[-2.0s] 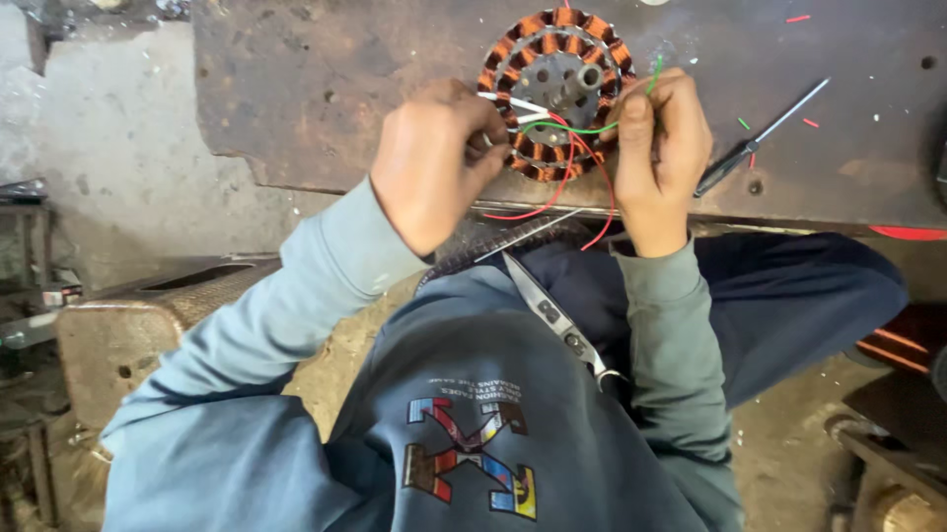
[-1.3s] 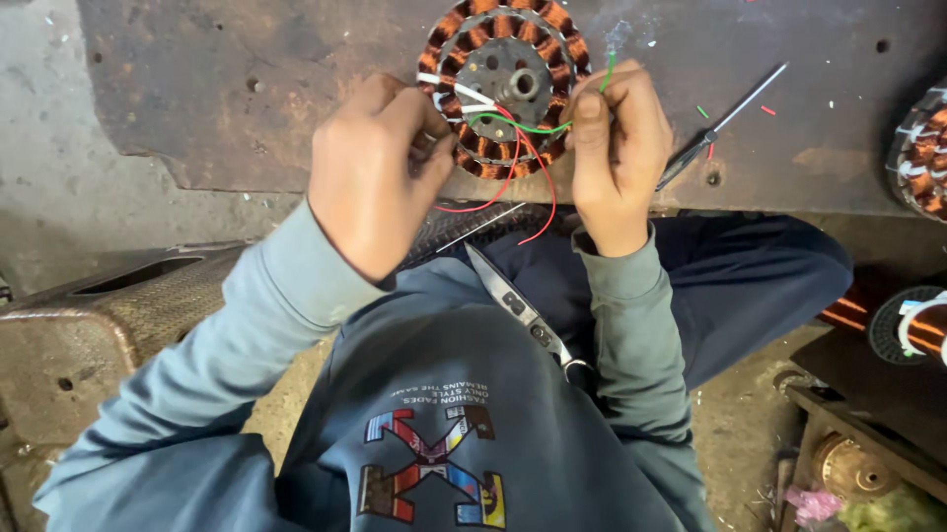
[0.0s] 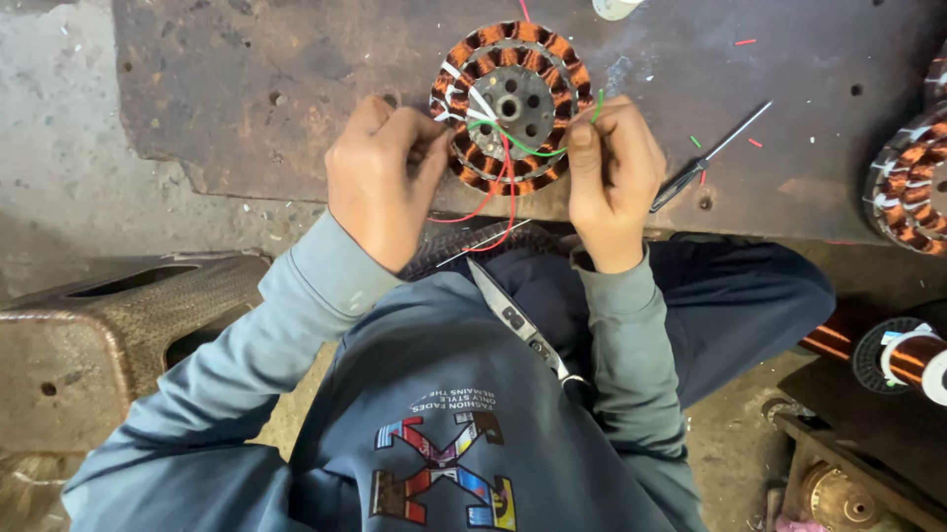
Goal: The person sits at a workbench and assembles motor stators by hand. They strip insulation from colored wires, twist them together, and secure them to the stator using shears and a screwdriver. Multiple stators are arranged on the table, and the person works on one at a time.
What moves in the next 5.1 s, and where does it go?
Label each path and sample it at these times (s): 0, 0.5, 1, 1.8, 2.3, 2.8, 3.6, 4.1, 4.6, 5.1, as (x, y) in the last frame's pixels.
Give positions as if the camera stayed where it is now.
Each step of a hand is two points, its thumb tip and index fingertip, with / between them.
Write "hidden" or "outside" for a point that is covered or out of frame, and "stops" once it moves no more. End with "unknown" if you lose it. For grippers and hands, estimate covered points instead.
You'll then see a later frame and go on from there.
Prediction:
copper-wound motor stator: (512, 108) (524, 110) (515, 115) (512, 99) (498, 107) (502, 96) (512, 103) (509, 107) (537, 97) (552, 97)
red and green lead wires: (525, 154) (550, 142) (550, 138) (561, 116) (543, 110) (558, 121) (579, 129) (510, 190) (558, 205) (548, 72)
large metal shears: (531, 337) (531, 337) (531, 337) (531, 337) (531, 337) (531, 337) (531, 337) (531, 337) (531, 337) (536, 388)
left hand: (444, 142)/(431, 139) (431, 168)/(461, 135) (436, 167)/(456, 145) (432, 184)/(447, 164) (445, 195)/(450, 173) (456, 187)/(466, 165) (459, 191)/(472, 165) (502, 172)/(521, 124) (506, 148)/(515, 131) (528, 90)/(521, 59)
right hand: (580, 123)/(590, 144) (648, 101)/(633, 125) (664, 102)/(642, 127) (680, 49)/(657, 78) (578, 73)/(593, 91) (555, 142)/(578, 125) (566, 169)/(607, 128) (522, 185)/(519, 164) (579, 265)/(592, 255) (517, 453)/(535, 426)

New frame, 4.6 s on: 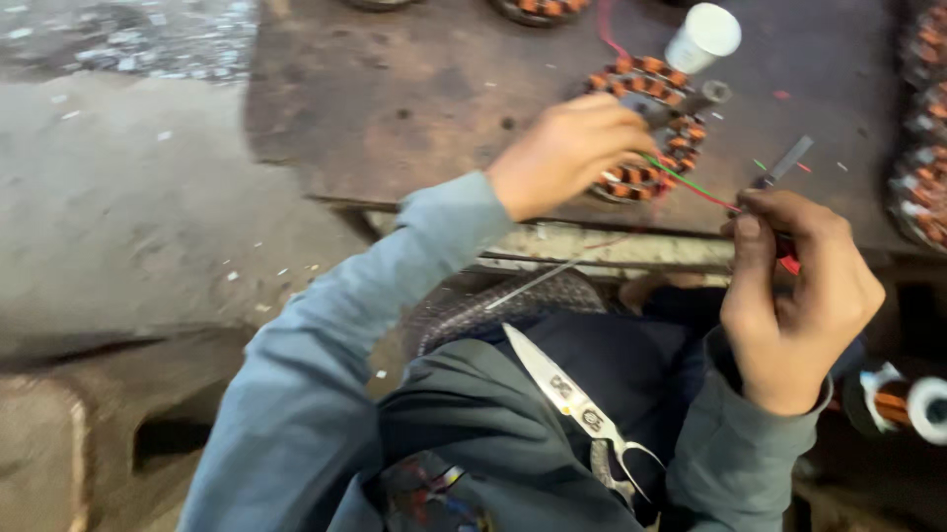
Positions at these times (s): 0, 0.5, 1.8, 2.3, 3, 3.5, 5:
copper-wound motor stator: (645, 127) (667, 132) stops
red and green lead wires: (703, 194) (698, 93) (643, 104) (705, 51) (722, 39) (758, 51) (753, 40)
large metal shears: (586, 415) (593, 416) (586, 406) (595, 408) (591, 405) (685, 376) (805, 162)
left hand: (629, 162)/(640, 147) (679, 106)/(675, 83) (642, 96)/(650, 84) (704, 58)/(727, 46) outside outside (796, 44)/(803, 35)
right hand: (750, 227)/(770, 213) (602, 470)/(624, 436) (634, 494)/(652, 455) (646, 489)/(662, 465) (645, 492)/(660, 473) (661, 430)/(698, 440) (796, 259)/(838, 259)

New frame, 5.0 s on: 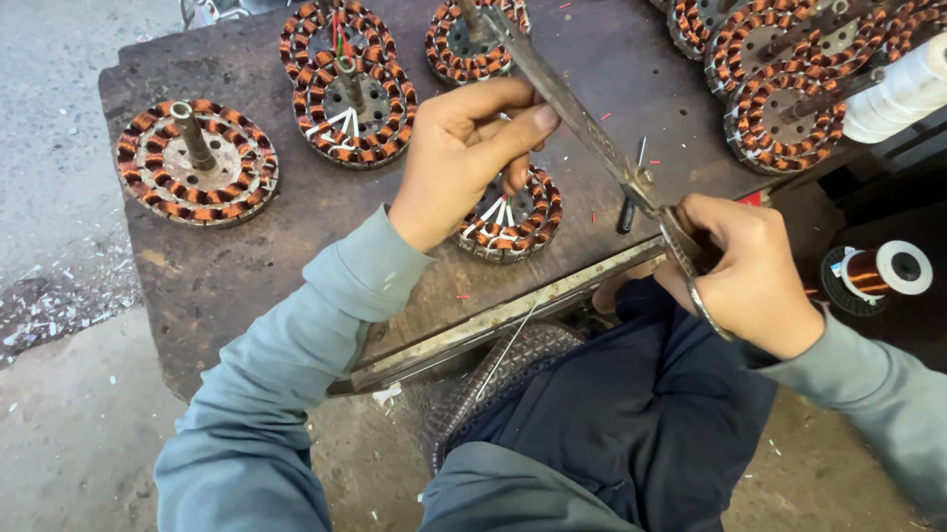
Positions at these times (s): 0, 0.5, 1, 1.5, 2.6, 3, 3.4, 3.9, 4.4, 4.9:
red and green lead wires: (521, 130) (535, 128) (560, 149) (569, 144) (572, 135) (559, 171) (575, 180) (564, 173) (550, 180) (545, 170)
large metal shears: (629, 177) (671, 169) (632, 173) (640, 178) (645, 431) (623, 430) stops
left hand: (551, 124)/(556, 109) (540, 126)/(551, 113) (549, 154)/(560, 144) (556, 160)/(561, 145) (562, 149)/(569, 135) (546, 186)/(553, 172) (536, 197)/(544, 191) (550, 181)/(551, 164) (507, 210)/(515, 199) (537, 196)/(550, 165)
right hand: (667, 259)/(695, 247) (663, 250)/(707, 225) (656, 250)/(705, 215) (680, 254)/(713, 225) (712, 484)/(693, 420) (639, 294)/(643, 233) (624, 184)/(629, 157) (593, 168)/(604, 182) (620, 195)/(613, 160) (568, 195)/(556, 200)

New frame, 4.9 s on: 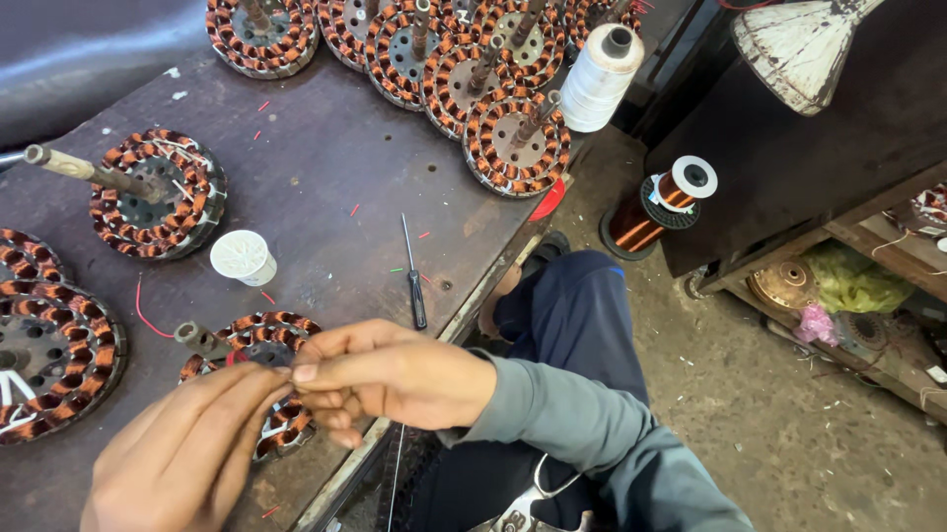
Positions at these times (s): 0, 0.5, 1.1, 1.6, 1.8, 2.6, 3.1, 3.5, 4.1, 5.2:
red and green lead wires: (266, 369) (272, 383) (270, 382) (281, 389) (282, 382) (288, 385) (289, 386) (281, 357) (251, 403) outside
left hand: (274, 397)/(266, 366) (271, 415)/(269, 392) (272, 407)/(264, 383) (285, 419)/(279, 398) (293, 418)/(286, 391) (299, 421)/(289, 398) (293, 424)/(286, 404) (309, 417)/(316, 366) (312, 427)/(301, 405) (166, 342)/(165, 329)
right hand: (304, 385)/(300, 389) (327, 397)/(302, 384) (329, 403)/(316, 384) (334, 415)/(328, 394) (325, 397)/(322, 409) (329, 428)/(317, 409) (349, 412)/(334, 396) (345, 398)/(339, 389) (352, 391)/(348, 390) (391, 268)/(396, 268)

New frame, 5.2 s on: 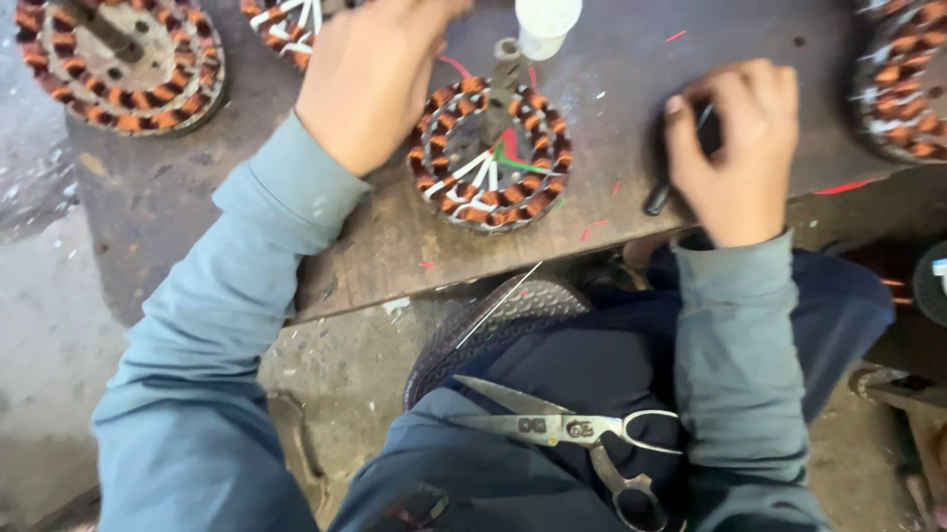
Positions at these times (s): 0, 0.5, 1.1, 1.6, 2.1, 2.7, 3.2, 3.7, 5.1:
single red wire: (453, 64) outside (700, 444) (705, 377) outside outside (837, 203) (759, 181) (518, 229)
left hand: (431, 43)/(437, 26) outside (499, 335)/(564, 358) (496, 283)/(509, 259) (513, 278)/(463, 208) (510, 283)/(501, 248) (510, 274)/(491, 241) (495, 300)/(463, 271) (475, 192)/(463, 148)
right hand: (685, 110)/(693, 113) (707, 70)/(724, 69) (666, 360)/(810, 376) (769, 331)/(841, 335) outside (909, 192)/(928, 188) (825, 168)/(842, 178) (773, 140)/(782, 153) (582, 205)/(599, 176)

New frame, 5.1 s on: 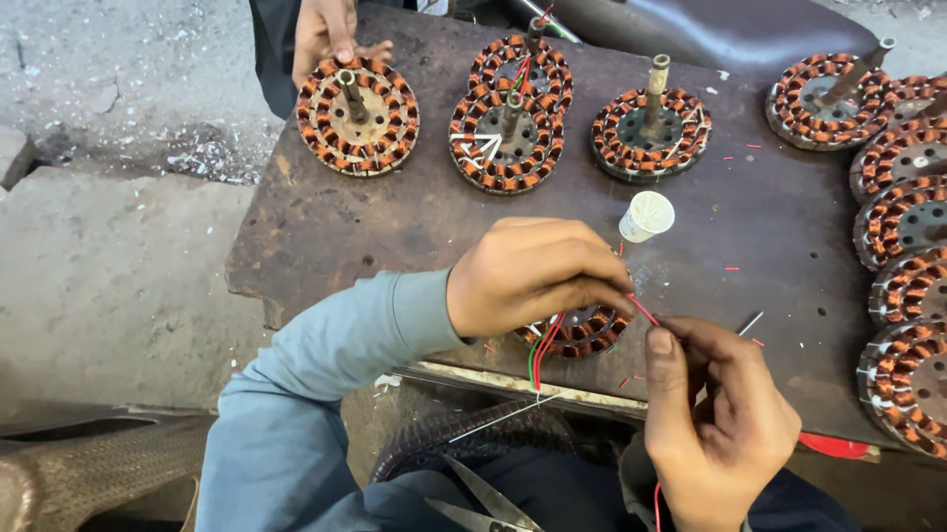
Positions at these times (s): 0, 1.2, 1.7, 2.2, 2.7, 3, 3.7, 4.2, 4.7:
single red wire: (651, 319) (665, 307) (701, 299) (740, 329) (733, 322) (683, 320) (692, 319) (687, 317) (659, 377)
left hand: (608, 299)/(620, 273) (595, 260)/(575, 246) (582, 227)/(576, 219) (601, 299)/(624, 281) (609, 303)/(633, 282) (610, 303)/(624, 282) (572, 386)/(602, 284) (576, 386)/(610, 267) (561, 382)/(572, 308)
right hand: (659, 336)/(674, 324) (677, 322)/(700, 318) (714, 323)/(727, 312) (752, 366)/(770, 349) (743, 371)/(756, 350) (710, 359)/(709, 337) (691, 331)/(716, 306) (687, 329)/(707, 317) (676, 320)/(670, 316)

